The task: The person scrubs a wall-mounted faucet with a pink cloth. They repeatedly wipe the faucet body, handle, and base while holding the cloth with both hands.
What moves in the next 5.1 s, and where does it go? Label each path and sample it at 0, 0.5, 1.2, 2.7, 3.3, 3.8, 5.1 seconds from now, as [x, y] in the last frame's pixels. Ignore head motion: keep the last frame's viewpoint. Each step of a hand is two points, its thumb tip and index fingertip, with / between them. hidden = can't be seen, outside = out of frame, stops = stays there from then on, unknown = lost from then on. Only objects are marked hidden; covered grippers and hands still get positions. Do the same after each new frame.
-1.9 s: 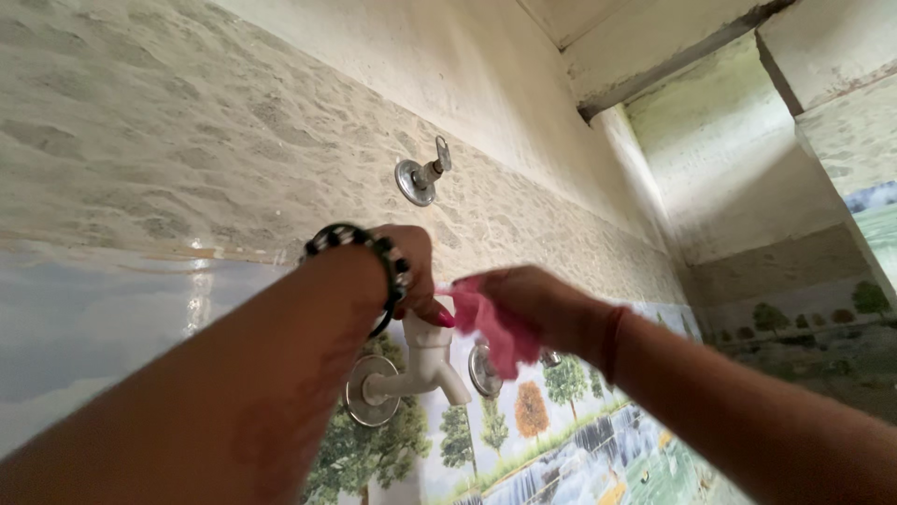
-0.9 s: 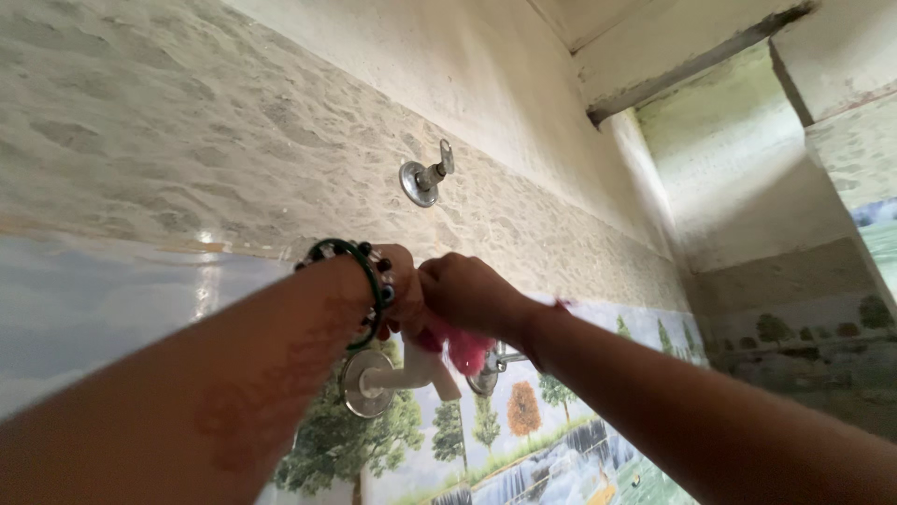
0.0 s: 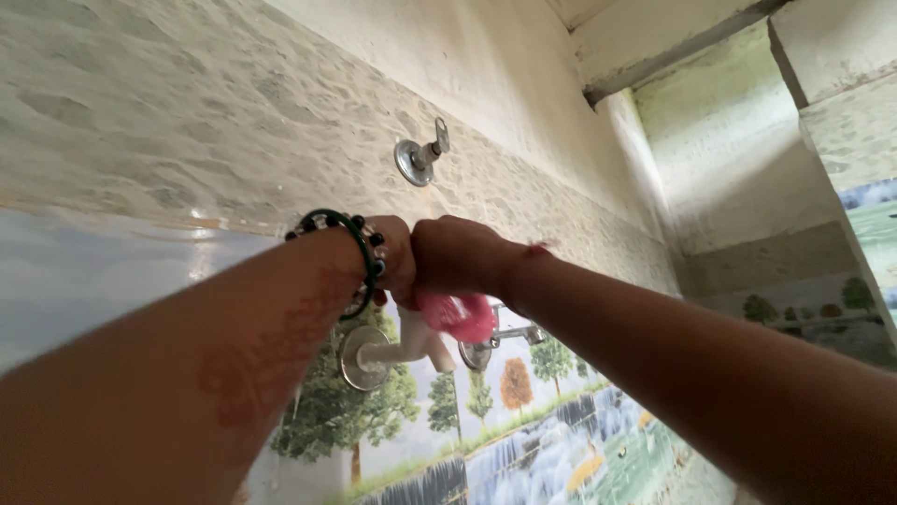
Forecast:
pink mesh cloth: [455, 314] [447, 322] [466, 405] [419, 332] [430, 349] [486, 307] [398, 242]
left hand: [427, 314]/[417, 296] [423, 330]/[419, 310] [459, 288]/[431, 300] [448, 288]/[410, 305] [447, 287]/[410, 301] [444, 281]/[416, 295] [425, 308]/[416, 301]
right hand: [417, 304]/[434, 288] [416, 259]/[424, 278] [439, 332]/[454, 369] [408, 350]/[409, 346] [415, 337]/[418, 363] [491, 306]/[476, 328] [396, 259]/[404, 275]

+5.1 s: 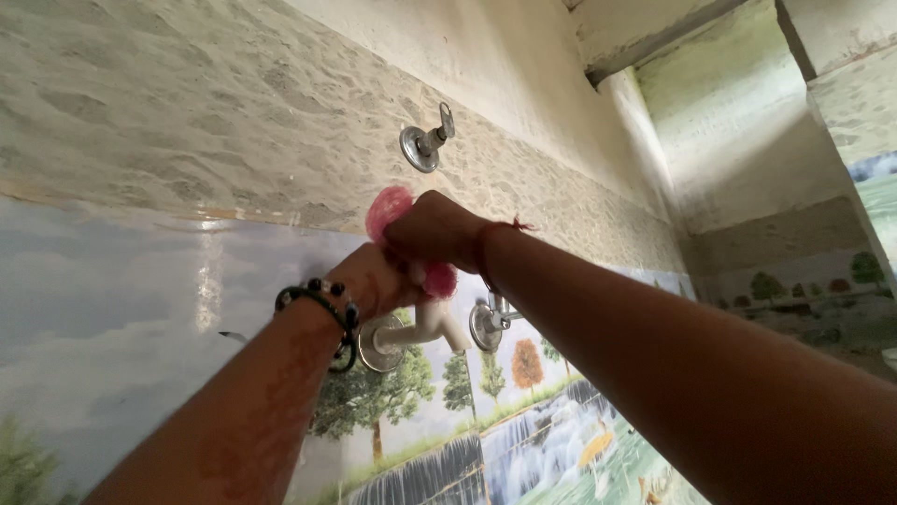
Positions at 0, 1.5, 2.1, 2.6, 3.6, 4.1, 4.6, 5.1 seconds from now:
pink mesh cloth: [399, 229] [404, 239] [433, 242] [408, 238] [409, 250] [393, 255] [397, 245] [410, 239]
left hand: [428, 293]/[419, 287] [451, 310]/[409, 288] [463, 312]/[397, 221] [454, 263]/[463, 270] [461, 303]/[432, 279] [457, 298]/[441, 277] [454, 297]/[429, 295] [458, 298]/[433, 302]
right hand: [398, 246]/[406, 261] [392, 257]/[412, 254] [414, 251]/[434, 265] [407, 244]/[400, 245] [409, 264]/[424, 257] [402, 271]/[413, 268] [407, 258]/[417, 259] [409, 253]/[420, 253]

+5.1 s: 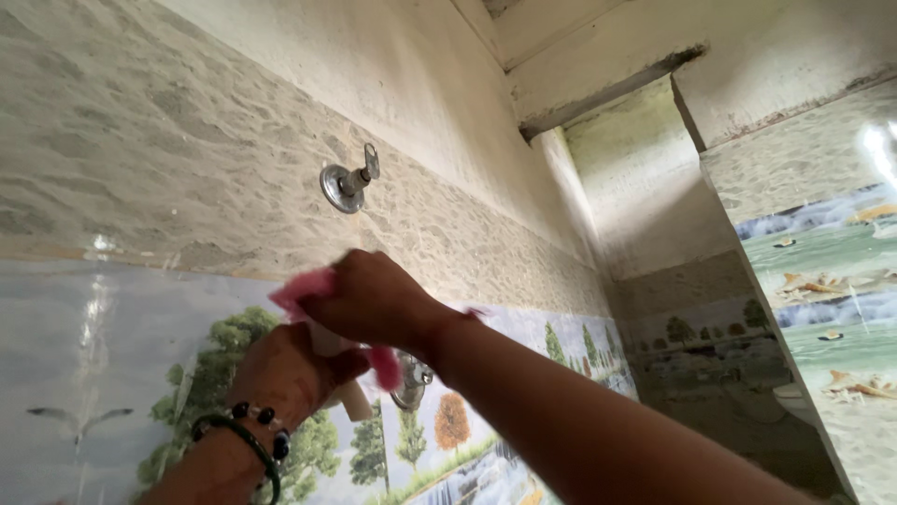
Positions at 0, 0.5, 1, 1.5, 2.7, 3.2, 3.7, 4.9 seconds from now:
pink mesh cloth: [311, 293] [377, 348] [363, 371] [373, 370] [381, 382] [393, 400] [308, 306] [309, 286]
left hand: [369, 360]/[341, 363] [359, 397]/[322, 369] [314, 308]/[331, 301] [360, 318]/[332, 316] [320, 311]/[319, 312] [326, 317]/[325, 316] [280, 318]/[295, 327] [334, 275]/[292, 225]
right hand: [307, 311]/[324, 309] [368, 325]/[357, 345] [345, 370]/[353, 384] [341, 387]/[352, 385] [361, 370]/[354, 381] [367, 376]/[361, 384] [318, 308]/[331, 309] [285, 229]/[260, 273]

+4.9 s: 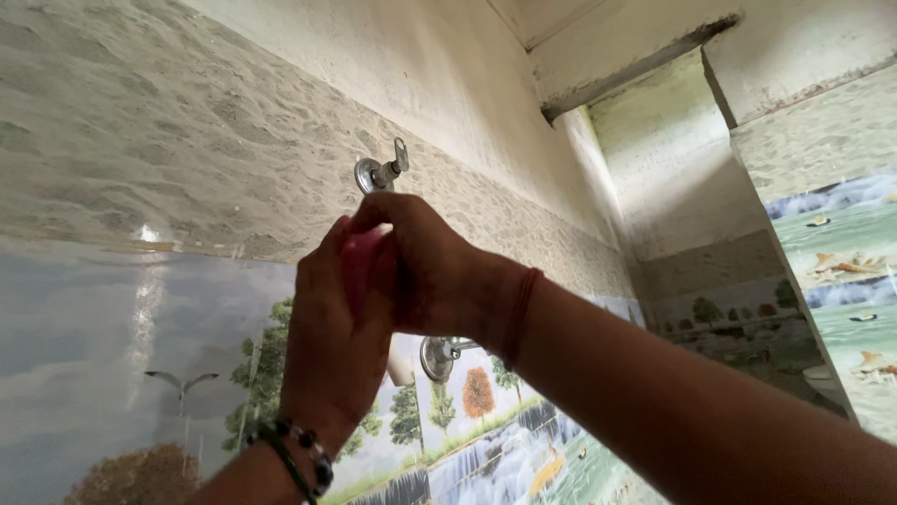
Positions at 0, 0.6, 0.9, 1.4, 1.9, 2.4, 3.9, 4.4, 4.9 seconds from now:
pink mesh cloth: [363, 269] [353, 262] [350, 342] [353, 361] [303, 373] [328, 403] [323, 336] [327, 388] [305, 451]
left hand: [386, 260]/[347, 217] [369, 266]/[362, 290] [344, 283]/[366, 305] [353, 373]/[339, 353] [316, 353]/[303, 380] [325, 431]/[330, 413] [310, 358]/[305, 351] [315, 406]/[322, 390] [326, 393]/[327, 405]
right hand: [342, 221]/[321, 258] [362, 330]/[392, 320] [369, 329]/[400, 312] [368, 332]/[397, 306] [371, 331]/[394, 306] [369, 329]/[395, 303] [370, 335]/[397, 309] [363, 340]/[396, 297] [332, 416]/[319, 408]

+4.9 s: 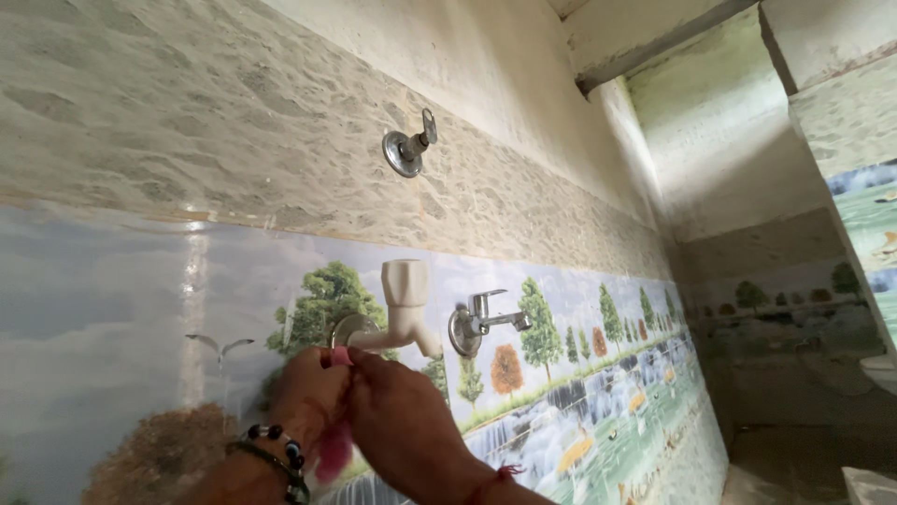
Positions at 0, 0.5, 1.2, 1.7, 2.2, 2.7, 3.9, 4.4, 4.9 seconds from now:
pink mesh cloth: [338, 414] [387, 389] [378, 341] [384, 374] [383, 373] [360, 408] [354, 419] [359, 409] [367, 402]
left hand: [357, 362]/[358, 373] [351, 357]/[330, 336] [347, 380]/[363, 341] [345, 392]/[353, 299] [354, 393]/[355, 291] [338, 389]/[345, 329] [331, 388]/[326, 325] [325, 389]/[324, 325] [314, 380]/[321, 321]
right hand: [361, 384]/[350, 376] [385, 377]/[407, 354] [385, 340]/[377, 332] [379, 342]/[367, 332] [374, 351]/[366, 338] [374, 368]/[371, 354] [370, 389]/[363, 378] [364, 383]/[370, 383] [330, 384]/[331, 358]

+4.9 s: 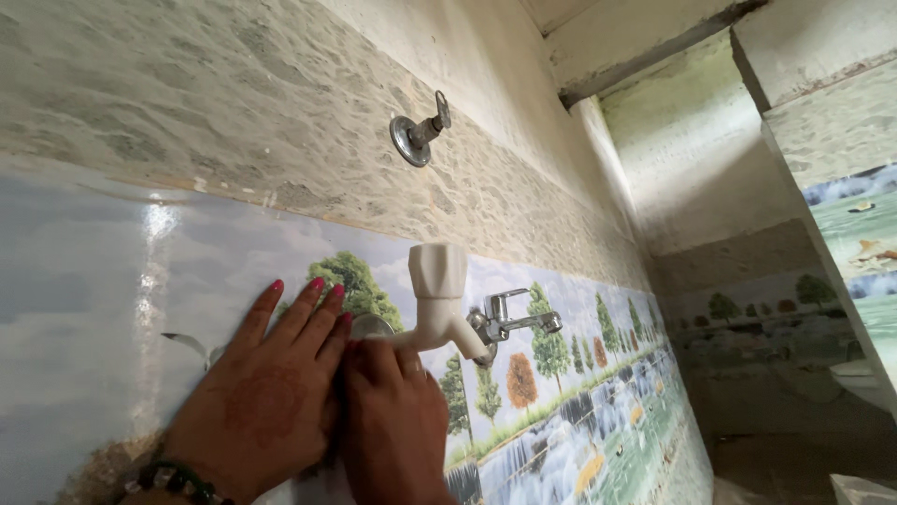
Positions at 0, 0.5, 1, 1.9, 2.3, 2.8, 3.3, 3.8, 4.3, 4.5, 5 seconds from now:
pink mesh cloth: [390, 419] [399, 411] [408, 403] [395, 325] [390, 328] [373, 328] [418, 367] [376, 347] [361, 363] [384, 425] [370, 396]
left hand: [328, 391]/[335, 313] [329, 378]/[331, 313] [327, 391]/[340, 317] [364, 350]/[381, 308] [382, 367]/[369, 347] [365, 382]/[360, 363] [396, 335]/[391, 345] [369, 399]/[369, 395] [361, 457]/[356, 424] [359, 488]/[347, 484] [359, 438]/[358, 426]
right hand: [348, 396]/[347, 362] [340, 406]/[340, 348] [409, 369]/[406, 359] [407, 343]/[392, 319] [421, 355]/[410, 351] [415, 347]/[409, 321] [430, 385]/[421, 360] [412, 354]/[408, 328] [381, 401]/[395, 383] [366, 451]/[382, 418] [378, 393]/[373, 375]

